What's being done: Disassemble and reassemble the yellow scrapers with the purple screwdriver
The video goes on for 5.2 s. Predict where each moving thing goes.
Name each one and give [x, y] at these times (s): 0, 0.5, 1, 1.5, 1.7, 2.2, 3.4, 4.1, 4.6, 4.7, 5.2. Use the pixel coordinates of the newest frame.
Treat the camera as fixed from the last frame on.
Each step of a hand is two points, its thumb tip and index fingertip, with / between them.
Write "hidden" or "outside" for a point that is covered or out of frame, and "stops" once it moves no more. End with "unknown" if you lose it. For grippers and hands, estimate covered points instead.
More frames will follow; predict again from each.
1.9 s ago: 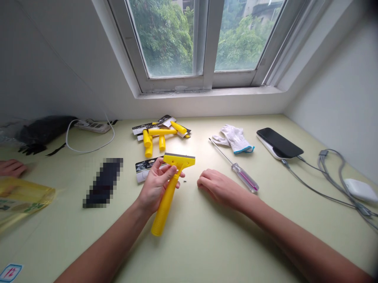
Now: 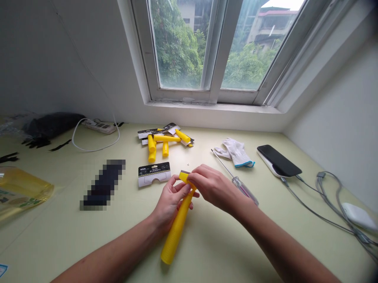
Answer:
yellow scraper: [180, 217] [179, 221] [186, 216] [182, 224] [183, 221] [180, 215] [146, 185] [164, 209] [195, 196] [195, 194] [197, 198]
left hand: [193, 185]/[188, 180] [189, 185]/[185, 182] [195, 199]/[189, 180] [201, 198]/[196, 189] [200, 193]/[197, 186] [193, 186]/[188, 181] [148, 160]/[147, 158] [178, 188]/[176, 177] [197, 202]/[203, 198] [198, 202]/[204, 199] [198, 206]/[207, 205]
right hand: [195, 185]/[192, 186] [195, 188]/[191, 192] [194, 183]/[193, 178] [207, 181]/[202, 179] [204, 180]/[199, 179] [213, 180]/[211, 177] [144, 250]/[148, 249] [214, 187]/[215, 183] [213, 188]/[211, 184] [212, 190]/[209, 187] [210, 188]/[208, 190]

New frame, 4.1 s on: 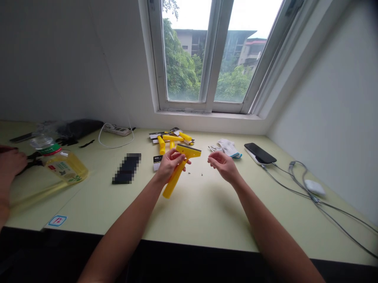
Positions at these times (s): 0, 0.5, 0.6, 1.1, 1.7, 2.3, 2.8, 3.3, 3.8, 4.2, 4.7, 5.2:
yellow scraper: [177, 170] [196, 166] [196, 167] [197, 170] [195, 169] [194, 168] [193, 168] [193, 168] [193, 168] [193, 168] [194, 169] [191, 168]
left hand: [186, 155]/[184, 152] [198, 170]/[202, 167] [198, 171]/[202, 168] [199, 175]/[204, 174] [197, 172]/[201, 171] [197, 171]/[201, 169] [197, 171]/[200, 169] [196, 170]/[200, 169] [196, 171]/[200, 169] [196, 171]/[200, 170] [197, 172]/[201, 172] [193, 171]/[196, 170]
right hand: [208, 159]/[209, 159] [208, 162]/[207, 161] [207, 164]/[205, 164] [206, 162]/[205, 166] [206, 168]/[204, 166] [204, 170]/[200, 170] [200, 171]/[200, 171] [200, 170]/[201, 167] [199, 170]/[201, 164] [201, 171]/[200, 162] [200, 173]/[200, 163] [207, 164]/[204, 160]

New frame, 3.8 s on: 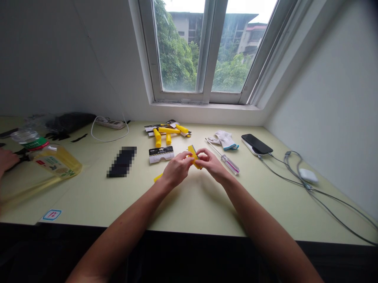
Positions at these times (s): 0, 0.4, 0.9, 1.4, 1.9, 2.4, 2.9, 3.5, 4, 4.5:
yellow scraper: [188, 160] [189, 160] [190, 161] [187, 160] [185, 159] [185, 158] [182, 163] [178, 170] [182, 175] [182, 176]
left hand: [192, 163]/[196, 161] [192, 163]/[196, 162] [193, 164]/[197, 164] [189, 163]/[192, 162] [184, 162]/[189, 160] [183, 168]/[190, 161] unknown
right hand: [195, 162]/[197, 156] [197, 162]/[196, 154] [196, 165]/[196, 155] [204, 156]/[200, 152] [200, 166]/[198, 168] unknown

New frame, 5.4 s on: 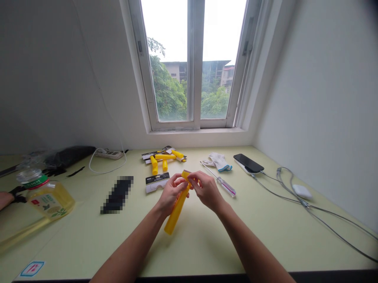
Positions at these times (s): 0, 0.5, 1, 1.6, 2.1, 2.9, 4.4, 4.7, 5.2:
yellow scraper: [178, 204] [179, 205] [179, 205] [179, 203] [178, 201] [173, 196] stops
purple-handled screwdriver: [220, 180] [220, 180] [220, 180] [220, 180] [220, 180] [216, 167] [225, 174] [224, 174] [221, 176]
left hand: [188, 182]/[186, 178] [188, 182]/[185, 177] [191, 183]/[188, 178] [190, 183]/[189, 179] [187, 181]/[185, 176] [179, 176]/[173, 172] stops
right hand: [190, 179]/[188, 180] [191, 179]/[188, 179] [191, 178]/[191, 180] [190, 178]/[192, 181] [199, 174]/[200, 175] [228, 172]/[220, 167] [227, 169]/[229, 171] [226, 171]/[227, 172] [223, 176]/[224, 175]

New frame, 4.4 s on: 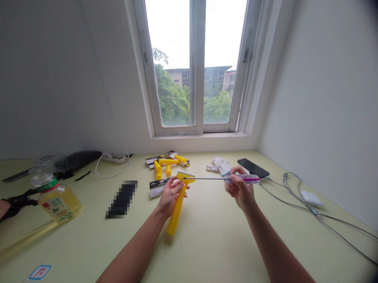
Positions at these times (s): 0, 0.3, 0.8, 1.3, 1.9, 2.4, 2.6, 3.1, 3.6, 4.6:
purple-handled screwdriver: [228, 179] [227, 179] [225, 181] [222, 173] [218, 174] [217, 174] [216, 172] [218, 172] [218, 171] [219, 174]
small metal screw: [184, 178] [184, 178] [182, 178] [182, 177] [177, 175] [176, 174] [175, 173] [176, 174] [175, 174] hidden
left hand: [185, 183]/[180, 178] [185, 183]/[179, 178] [184, 182]/[178, 178] [184, 182]/[180, 178] [179, 178]/[174, 175] [177, 177]/[172, 174] stops
right hand: [231, 174]/[232, 176] [230, 176]/[231, 177] [227, 181]/[227, 180] [223, 174]/[233, 163] [232, 168]/[233, 170] [231, 168]/[228, 166] [231, 169]/[231, 166] [234, 168]/[231, 166] [233, 169]/[232, 162] [235, 168]/[234, 168]

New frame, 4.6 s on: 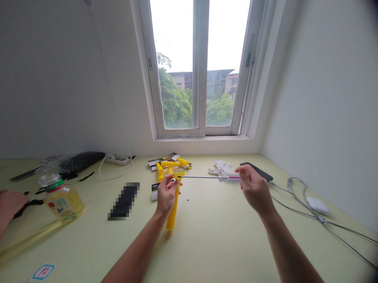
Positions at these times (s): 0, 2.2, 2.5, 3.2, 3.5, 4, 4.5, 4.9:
yellow scraper: [174, 203] [172, 203] [171, 203] [167, 201] [168, 203] [168, 203] [164, 194] [167, 195]
purple-handled screwdriver: [223, 178] hidden hidden [210, 189] [214, 189] [221, 188] [222, 189] [220, 193]
left hand: [179, 179]/[175, 176] [177, 180]/[173, 176] [176, 178]/[171, 175] [173, 176]/[169, 173] [175, 178]/[172, 174] [177, 180]/[175, 176] [161, 173]/[163, 172] [167, 176]/[167, 174]

